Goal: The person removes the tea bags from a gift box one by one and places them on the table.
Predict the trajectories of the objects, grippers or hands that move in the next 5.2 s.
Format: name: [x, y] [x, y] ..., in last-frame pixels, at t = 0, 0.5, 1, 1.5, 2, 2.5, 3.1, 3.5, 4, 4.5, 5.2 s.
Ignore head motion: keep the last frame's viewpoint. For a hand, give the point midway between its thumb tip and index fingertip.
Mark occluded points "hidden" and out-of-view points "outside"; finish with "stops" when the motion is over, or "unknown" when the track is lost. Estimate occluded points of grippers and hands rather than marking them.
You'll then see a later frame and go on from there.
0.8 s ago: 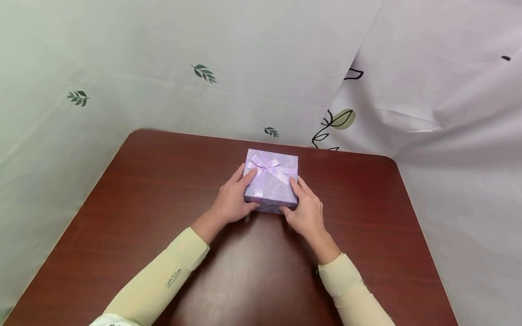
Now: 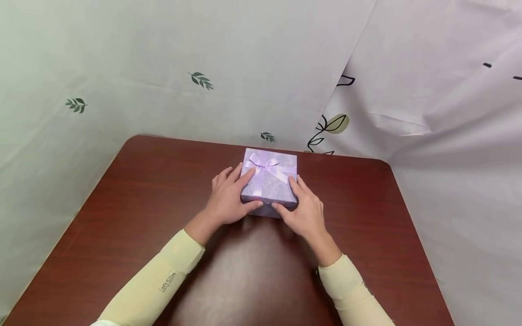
purple gift box lid with bow: [269, 177] [267, 173] [256, 171] [237, 169] [216, 168] [195, 167] [183, 171] [183, 174] [187, 178] [191, 180] [191, 181]
left hand: [254, 187] [251, 183] [240, 181] [225, 180] [204, 180] [184, 180] [172, 184] [171, 186] [173, 190] stops
right hand: [279, 190] [276, 188] [266, 186] [249, 183] [230, 182] [210, 181] [196, 184] [194, 186] [197, 191] stops

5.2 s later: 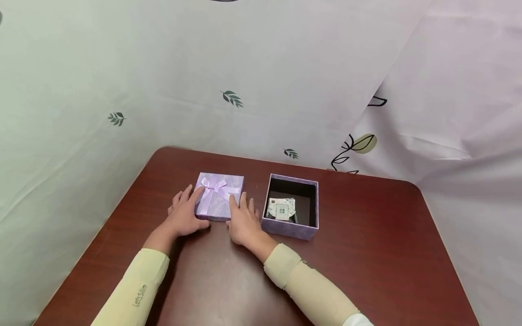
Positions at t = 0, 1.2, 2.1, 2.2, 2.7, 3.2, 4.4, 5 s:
left hand: [200, 206] [221, 197] [243, 198] unknown
right hand: [223, 209] [241, 198] [272, 195] [275, 195] [287, 196] [289, 198] [287, 218] [284, 216]

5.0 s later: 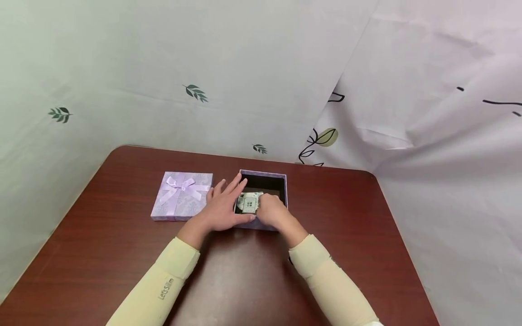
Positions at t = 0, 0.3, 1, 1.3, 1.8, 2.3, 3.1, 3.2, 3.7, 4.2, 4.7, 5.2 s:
white and black tea packet: [249, 203] [247, 201] [246, 202] [245, 201] [245, 199] [247, 199] [252, 195] [253, 195] [259, 194] [266, 195] [275, 197] [284, 198]
right hand: [255, 211] [252, 207] [250, 205] [250, 203] [245, 201] [246, 197] [253, 196] [255, 195] [261, 194] [267, 194] [276, 195] [285, 196]

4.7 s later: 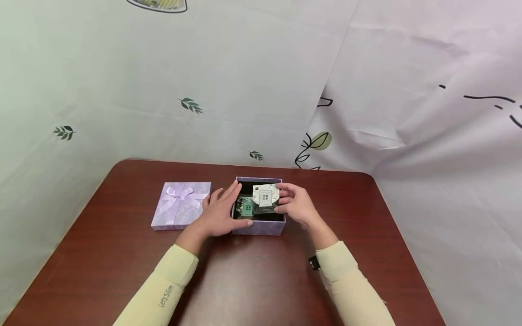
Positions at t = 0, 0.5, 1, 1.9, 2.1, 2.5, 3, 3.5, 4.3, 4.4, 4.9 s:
white and black tea packet: [265, 199] [275, 199] [283, 199] [293, 198] [296, 197] [297, 198] [298, 200] stops
right hand: [272, 199] [281, 200] [288, 201] [299, 201] [301, 201] [304, 201] [304, 203] [303, 205] [306, 206] stops

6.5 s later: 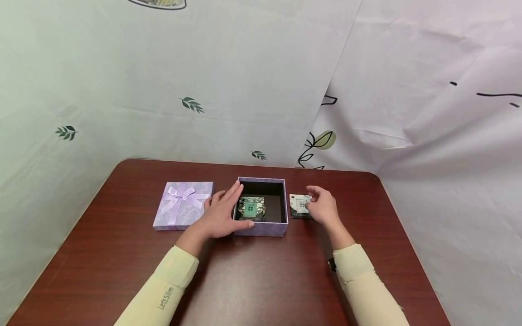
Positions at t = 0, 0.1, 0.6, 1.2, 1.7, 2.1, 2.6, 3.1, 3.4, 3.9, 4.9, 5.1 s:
right hand: [305, 197] [304, 196] [300, 193] [288, 193] [276, 197] [267, 203] [261, 207] [256, 210] [254, 210] [253, 210] [248, 210] [247, 209]

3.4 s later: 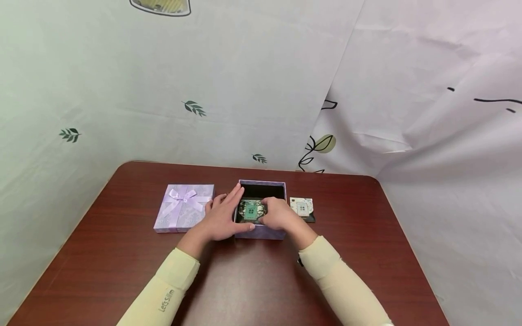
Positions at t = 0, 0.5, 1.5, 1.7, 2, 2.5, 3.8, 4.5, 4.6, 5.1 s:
right hand: [255, 213] [254, 213] [249, 212] [248, 211] [247, 211] [245, 210] [245, 206] [249, 204] [250, 204] [255, 202]

